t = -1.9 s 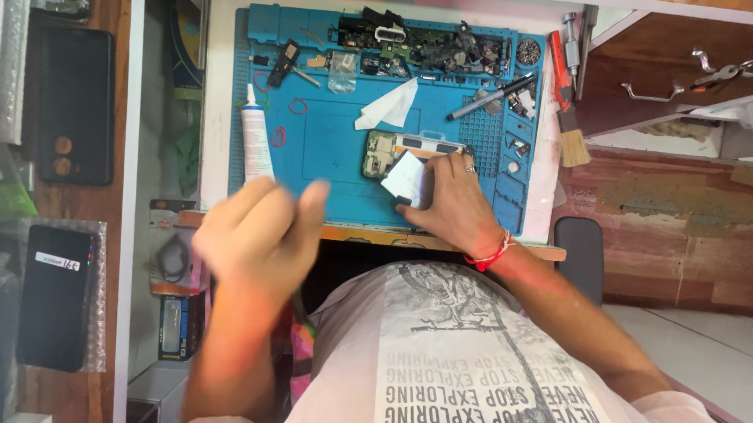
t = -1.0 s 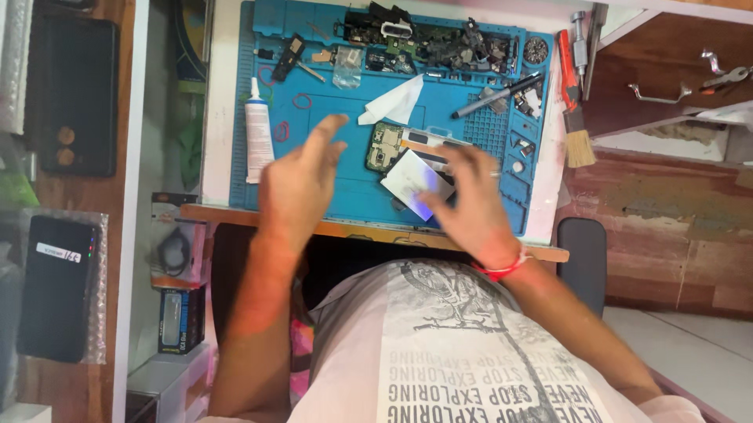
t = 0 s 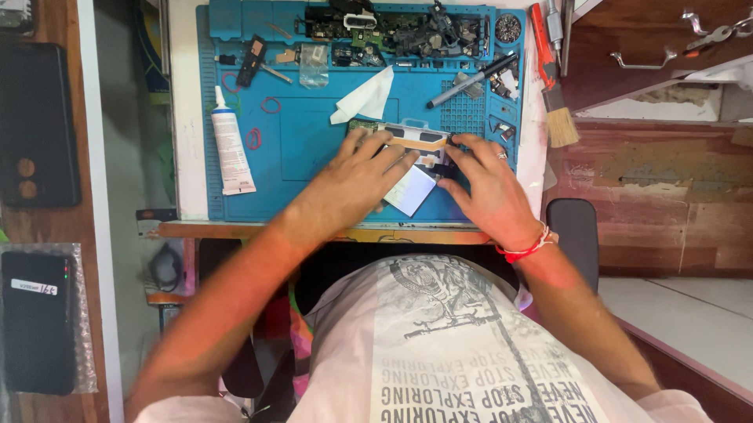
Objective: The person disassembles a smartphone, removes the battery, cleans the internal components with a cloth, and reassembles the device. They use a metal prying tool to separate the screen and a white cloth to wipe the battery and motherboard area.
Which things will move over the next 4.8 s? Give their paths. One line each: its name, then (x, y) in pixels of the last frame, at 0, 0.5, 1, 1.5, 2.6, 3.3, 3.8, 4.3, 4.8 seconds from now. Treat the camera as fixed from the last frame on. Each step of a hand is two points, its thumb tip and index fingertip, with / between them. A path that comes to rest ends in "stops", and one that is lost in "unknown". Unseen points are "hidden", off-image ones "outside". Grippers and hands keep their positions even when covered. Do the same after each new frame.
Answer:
white phone battery: (402, 187) (404, 190) (402, 191) (398, 188) (338, 137) (356, 70) outside outside hidden
left hand: (379, 195)/(411, 152) (380, 205)/(401, 164) (388, 209)/(402, 164) (398, 214)/(395, 167) (301, 128)/(358, 113) (352, 62)/(365, 63) outside outside (348, 135)/(344, 122)
right hand: (444, 184)/(449, 150) (445, 195)/(443, 135) (444, 198)/(444, 138) (441, 195)/(445, 138) (588, 151)/(590, 149) (634, 191)/(640, 173) (565, 155)/(587, 129) (580, 159)/(586, 144) (469, 151)/(482, 117)

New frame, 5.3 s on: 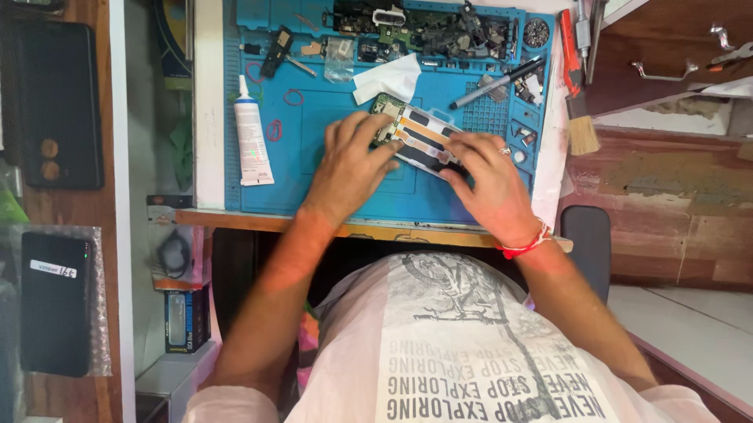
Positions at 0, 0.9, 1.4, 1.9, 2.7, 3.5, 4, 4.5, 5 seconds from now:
white cleaning cloth: (388, 80) (388, 80) (388, 80) (388, 80) (388, 80) (388, 80) (376, 78) (426, 119) (421, 119)
left hand: (395, 166)/(396, 147) (401, 158)/(401, 153) (397, 146)/(402, 143) (400, 147)/(404, 134) (402, 168)/(401, 150) (403, 153)/(404, 145) (403, 158)/(404, 145) (402, 160)/(399, 148) (406, 147)/(410, 138)
right hand: (444, 176)/(449, 148) (440, 175)/(441, 166) (442, 169)/(443, 161) (445, 168)/(445, 158) (443, 181)/(447, 156) (435, 165)/(440, 139) (397, 86)/(401, 80) (433, 133)/(432, 122) (433, 146)/(423, 137)

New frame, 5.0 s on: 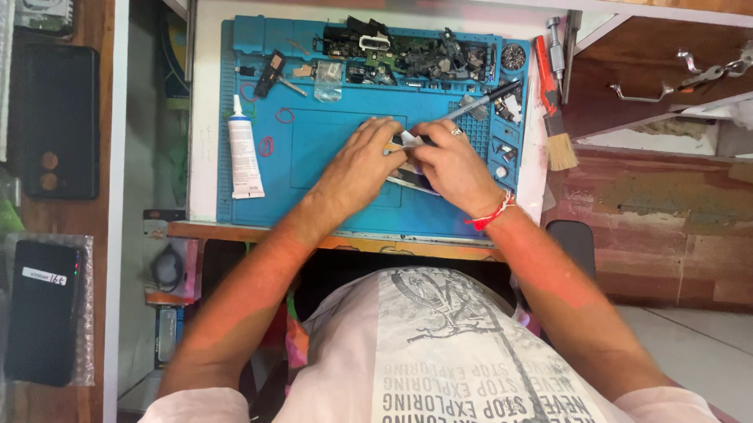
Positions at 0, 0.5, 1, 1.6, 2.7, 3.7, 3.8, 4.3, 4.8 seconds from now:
white cleaning cloth: (408, 139) (407, 142) (407, 143) (406, 143) (412, 143) (409, 152) (411, 154) (413, 156) (411, 150)
left hand: (395, 166)/(399, 157) (393, 165)/(400, 158) (395, 166)/(399, 160) (389, 181)/(398, 161) (396, 164)/(398, 158) (394, 173)/(395, 163) (399, 185)/(398, 171) (401, 179)/(396, 167) (403, 170)/(400, 155)

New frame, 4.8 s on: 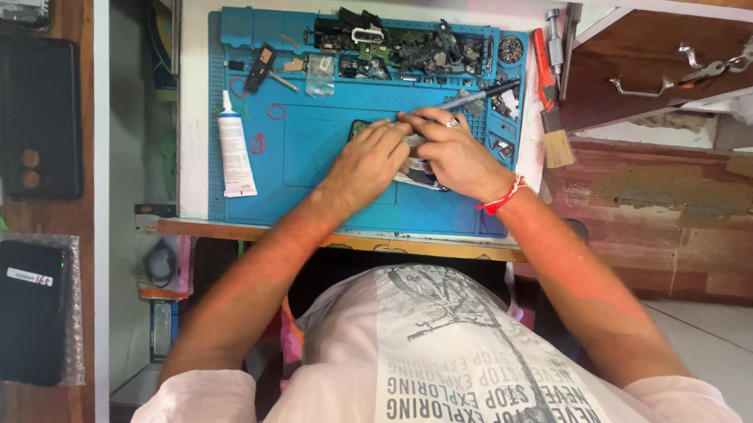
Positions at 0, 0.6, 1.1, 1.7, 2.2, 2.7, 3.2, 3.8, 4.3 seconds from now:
opened smartphone body: (401, 155) (403, 157) (406, 151) (417, 141) (400, 157) stops
white cleaning cloth: (413, 143) (415, 147) (414, 131) (454, 112) (446, 152) (436, 160) stops
left hand: (404, 164)/(402, 148) (406, 161)/(404, 145) (423, 195)/(420, 177) (425, 173)/(425, 158) (406, 190)/(409, 179) (420, 192)/(418, 174) (419, 182)/(422, 161) (415, 172)/(422, 156) (416, 174)/(416, 161)
right hand: (427, 160)/(420, 158) (428, 157)/(417, 156) (431, 135)/(428, 129) (472, 101)/(472, 97) (461, 146)/(460, 139) (439, 181)/(430, 169) (443, 182)/(430, 171) (442, 186)/(430, 177) (437, 184)/(433, 177)

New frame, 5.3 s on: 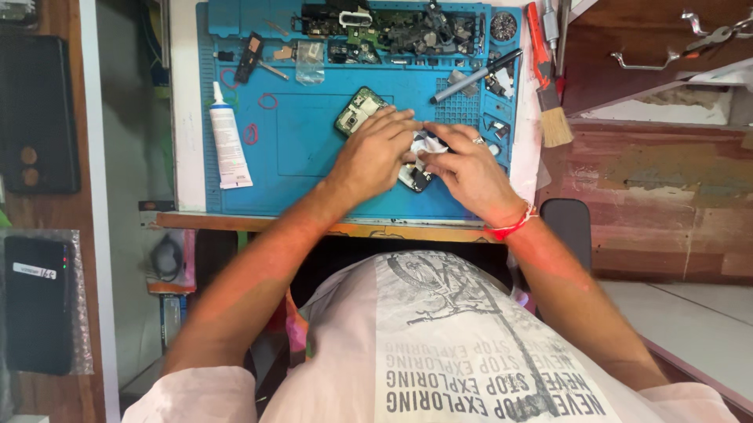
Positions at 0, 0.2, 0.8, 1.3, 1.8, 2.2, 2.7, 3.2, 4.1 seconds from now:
opened smartphone body: (388, 139) (387, 139) (388, 139) (400, 140) (401, 147) (397, 145) (403, 146) (406, 146) (391, 144)
white cleaning cloth: (428, 145) (429, 143) (430, 144) (438, 139) (513, 134) (446, 154) (452, 140) (455, 137) (463, 110)
left hand: (410, 154)/(414, 136) (408, 149)/(415, 131) (420, 140)/(413, 129) (392, 142)/(397, 126) (388, 138)/(390, 128) (395, 144)/(394, 127) (396, 128)/(392, 120) (393, 125)/(391, 112) (356, 156)/(342, 121)
right hand: (429, 171)/(420, 156) (429, 171)/(420, 157) (426, 171)/(425, 158) (456, 137)/(456, 135) (511, 123)/(510, 113) (427, 150)/(432, 144) (437, 135)/(449, 136) (438, 131)/(454, 122) (383, 143)/(375, 136)

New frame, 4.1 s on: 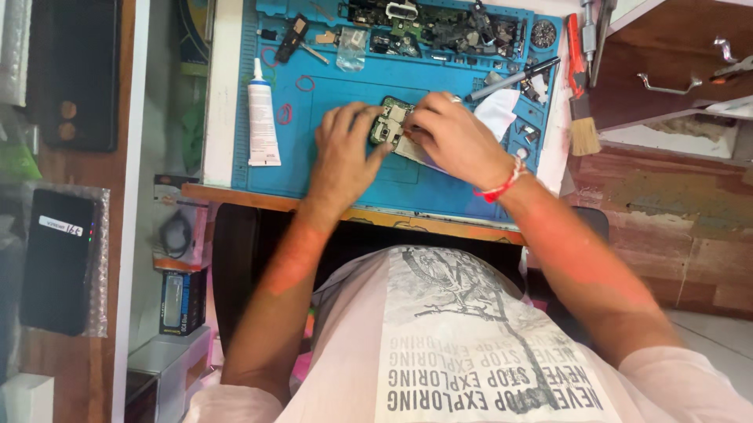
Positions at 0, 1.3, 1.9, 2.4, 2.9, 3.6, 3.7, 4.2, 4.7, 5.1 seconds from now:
left hand: (387, 148)/(379, 111) (395, 156)/(381, 111) (395, 160)/(382, 111) (396, 163)/(381, 112) (395, 163)/(376, 108) (393, 165)/(376, 110) (394, 164)/(377, 110) (395, 163)/(375, 110) (393, 156)/(374, 111) (395, 156)/(374, 111)
right hand: (416, 137)/(409, 129) (410, 138)/(403, 132) (410, 136)/(406, 131) (412, 136)/(402, 123) (405, 138)/(403, 129) (403, 142)/(398, 133) (403, 140)/(390, 118) (433, 150)/(421, 145) (478, 154)/(474, 152) (483, 148)/(479, 148)

